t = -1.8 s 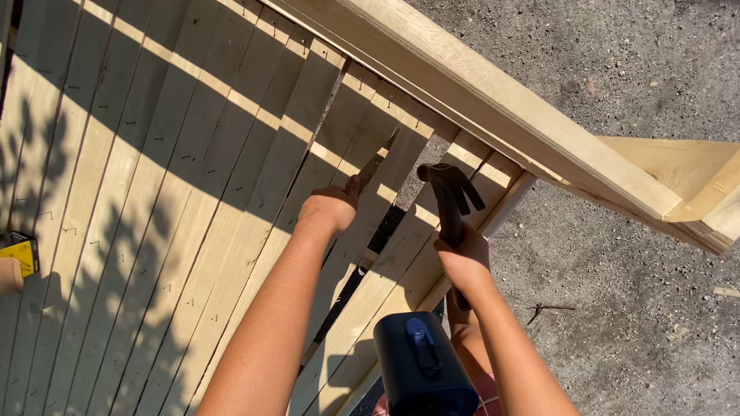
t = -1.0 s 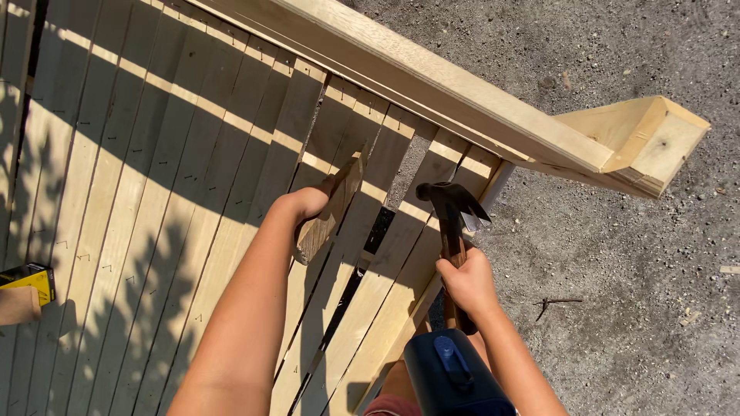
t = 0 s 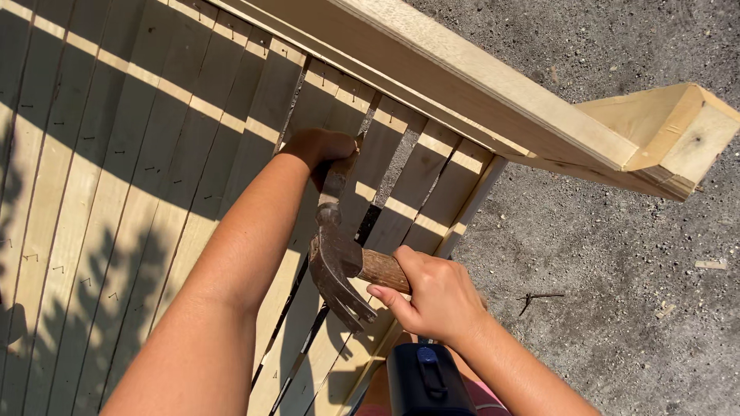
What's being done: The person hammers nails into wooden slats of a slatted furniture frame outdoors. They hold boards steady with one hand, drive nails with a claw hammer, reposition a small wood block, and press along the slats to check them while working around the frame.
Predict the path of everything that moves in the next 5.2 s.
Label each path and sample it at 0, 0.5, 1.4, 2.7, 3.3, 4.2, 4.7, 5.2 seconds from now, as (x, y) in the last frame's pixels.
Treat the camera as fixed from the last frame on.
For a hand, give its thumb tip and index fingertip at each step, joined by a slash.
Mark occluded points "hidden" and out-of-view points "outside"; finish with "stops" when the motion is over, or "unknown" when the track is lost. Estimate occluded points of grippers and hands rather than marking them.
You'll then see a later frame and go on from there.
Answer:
claw hammer: (368, 266) (450, 241) (315, 232) (296, 205) stops
wedge-shaped wood block: (338, 177) (334, 167) (334, 167) (334, 167) (313, 157) (287, 149) stops
long pale wooden slat: (298, 318) (298, 318) (298, 318) (310, 259) (298, 271) (298, 265) (318, 250) (321, 239)
left hand: (352, 148)/(346, 165) (318, 139)/(330, 171) (282, 223)/(255, 200) (374, 183)/(350, 175) (334, 151)/(321, 152) (366, 178)/(351, 173) (373, 173)/(360, 171) (380, 157)/(376, 160)
right hand: (368, 284)/(399, 269) (434, 261)/(448, 258) (333, 246)/(331, 231) (369, 186)/(357, 169) (371, 194)/(354, 169) (365, 180)/(352, 168) (378, 157)/(373, 141) (375, 148)/(380, 145)

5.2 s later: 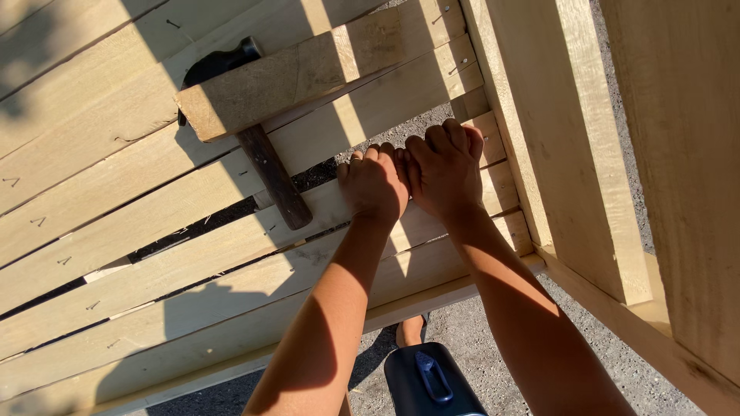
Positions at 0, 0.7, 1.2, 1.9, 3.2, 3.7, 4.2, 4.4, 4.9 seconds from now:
claw hammer: (257, 144) (257, 144) (247, 126) (431, 199) (407, 297) (407, 297) (407, 297) (407, 297) (474, 374)
long pale wooden slat: (220, 247) (211, 221) (180, 218) (219, 231) (254, 234) (251, 216) (241, 221) (246, 217) (246, 229)
left hand: (394, 165)/(387, 164) (388, 176)/(377, 174) (392, 141)/(380, 160) (390, 143)/(381, 155) (396, 171)/(388, 166) (399, 174)/(386, 156) (386, 190)/(376, 166) (395, 176)/(381, 157) (392, 170)/(381, 165)
right hand: (404, 151)/(412, 153) (404, 137)/(408, 134) (253, 174)/(255, 119) (420, 241)/(439, 204) (409, 160)/(416, 141) (405, 156)/(414, 132) (401, 160)/(410, 133) (402, 158)/(412, 127) (415, 310)/(436, 279)

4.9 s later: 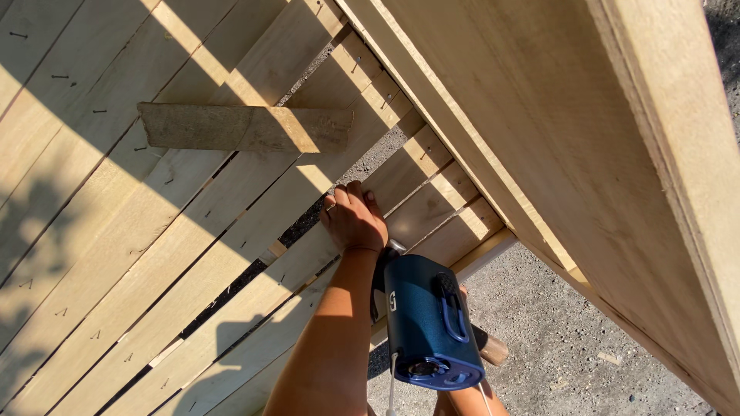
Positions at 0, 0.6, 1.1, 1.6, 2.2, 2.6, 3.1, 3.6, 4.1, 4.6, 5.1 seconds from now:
claw hammer: (476, 339) (438, 216) (426, 190) (439, 201) (444, 190) (422, 199) (358, 264) (398, 230) (366, 292) (371, 318) (366, 321)
wedge-shaped wood block: (245, 127) (245, 127) (245, 127) (245, 127) (245, 127) (245, 127) (253, 135) (185, 151) (155, 154) stops
long pale wooden slat: (272, 285) (270, 287) (272, 285) (274, 282) (227, 317) stops
left hand: (369, 195)/(358, 193) (372, 194)/(360, 195) (373, 193)/(359, 188) (374, 190)/(361, 187) (376, 189)/(361, 180) (374, 189)/(361, 173) (295, 188)/(285, 145) (220, 159)/(219, 103) (280, 286)/(264, 261) (290, 300)/(266, 277) (292, 296)/(268, 274)
right hand: (422, 302)/(430, 273) (435, 221)/(448, 210) (422, 205)/(434, 205) (426, 206)/(428, 201) (431, 186)/(430, 174) (408, 199)/(412, 230) (340, 277)/(344, 270) (380, 238)/(386, 227) (353, 312)/(357, 298) (355, 324)/(368, 326) (354, 332)/(371, 320)

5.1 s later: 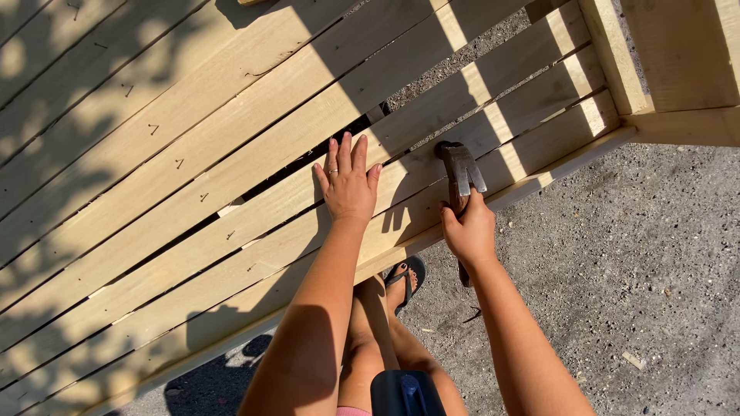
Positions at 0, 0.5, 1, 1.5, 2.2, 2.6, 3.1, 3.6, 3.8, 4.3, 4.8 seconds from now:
claw hammer: (460, 191) (476, 138) (483, 110) (505, 78) (510, 74) (493, 89) (485, 97) stops
wedge-shaped wood block: (251, 2) (251, 2) (251, 2) outside stops
long pale wooden slat: (246, 171) (246, 171) (246, 171) (246, 171) (246, 171) (246, 171) (294, 139) (304, 130) (309, 123) (312, 105) (317, 101)
left hand: (380, 164)/(363, 134) (373, 121)/(367, 87) (408, 78)/(400, 30) (359, 9)/outside (439, 72)/(422, 28) (427, 61)/(419, 30) (432, 46)/(423, 19) (426, 45)/(421, 27) (442, 41)/(423, 29) (453, 33)/(442, 26) (460, 34)/(441, 37)
right hand: (442, 204)/(460, 198) (451, 147)/(451, 159) (460, 128)/(466, 120) (480, 95)/(486, 89) (505, 96)/(520, 79) (479, 107)/(506, 90) (456, 15)/outside (473, 1)/outside outside (472, 3)/outside (499, 79)/(516, 45)

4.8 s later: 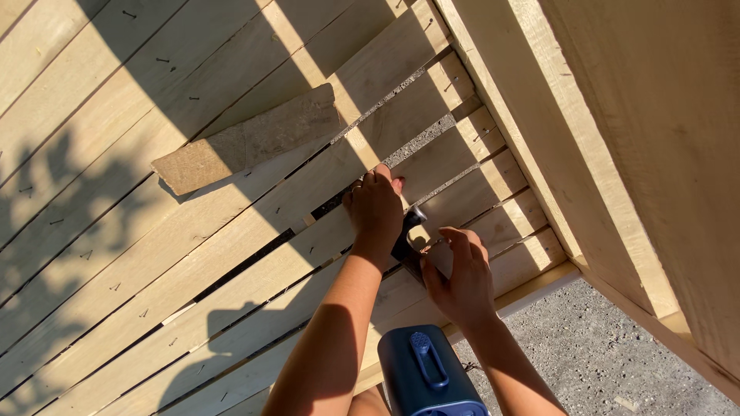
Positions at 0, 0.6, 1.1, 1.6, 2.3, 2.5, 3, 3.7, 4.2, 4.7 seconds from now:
claw hammer: (419, 263) (526, 203) (511, 190) (503, 169) (498, 177) (493, 230) (449, 232) (446, 209) (468, 216) (425, 234)
wedge-shaped wood block: (246, 141) (246, 141) (246, 141) (246, 141) (246, 141) (246, 141) (171, 107) (122, 134) stops
long pale wooden slat: (260, 275) (262, 282) (261, 279) (263, 280) (246, 295) (259, 258) stops
left hand: (400, 179)/(384, 179) (400, 186)/(380, 180) (400, 184)/(379, 179) (401, 180)/(379, 177) (402, 183)/(385, 179) (370, 195)/(376, 180) (270, 125)/(240, 89) (312, 161)/(315, 141) (402, 142)/(380, 116) (383, 144)/(383, 129)
right hand: (429, 258)/(442, 228) (505, 231)/(506, 230) (492, 203)/(507, 189) (494, 185)/(504, 182) (485, 192)/(488, 195) (479, 243)/(478, 260) (436, 247)/(438, 257) (431, 220)/(441, 228) (459, 235)/(481, 224) (403, 123)/(405, 82)

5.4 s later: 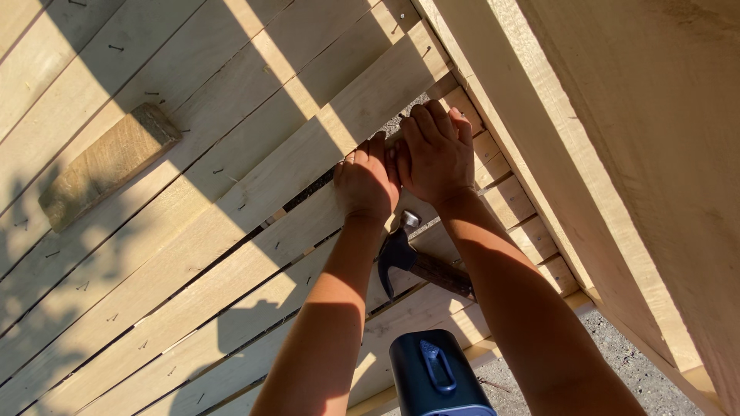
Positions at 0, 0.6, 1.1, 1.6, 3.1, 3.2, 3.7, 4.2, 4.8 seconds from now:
claw hammer: (425, 267) (425, 267) (430, 272) (487, 206) (446, 253) (426, 270) (381, 265) stops
long pale wooden slat: (206, 235) (206, 235) (206, 235) (206, 235) (206, 235) (206, 235) (200, 246) (207, 248) (183, 245)
left hand: (389, 161)/(378, 135) (387, 159)/(361, 167) (389, 142)/(378, 148) (390, 140)/(378, 143) (377, 187)/(391, 163) (365, 192)/(379, 177) (331, 121)/(326, 106) (333, 129)/(326, 112) (318, 121)/(307, 111)
right hand: (399, 145)/(404, 124) (397, 139)/(403, 123) (434, 289)/(455, 265) (476, 200)/(486, 199) (442, 275)/(458, 262) (426, 285)/(444, 273) (332, 113)/(337, 79) (346, 121)/(347, 86) (337, 105)/(329, 78)

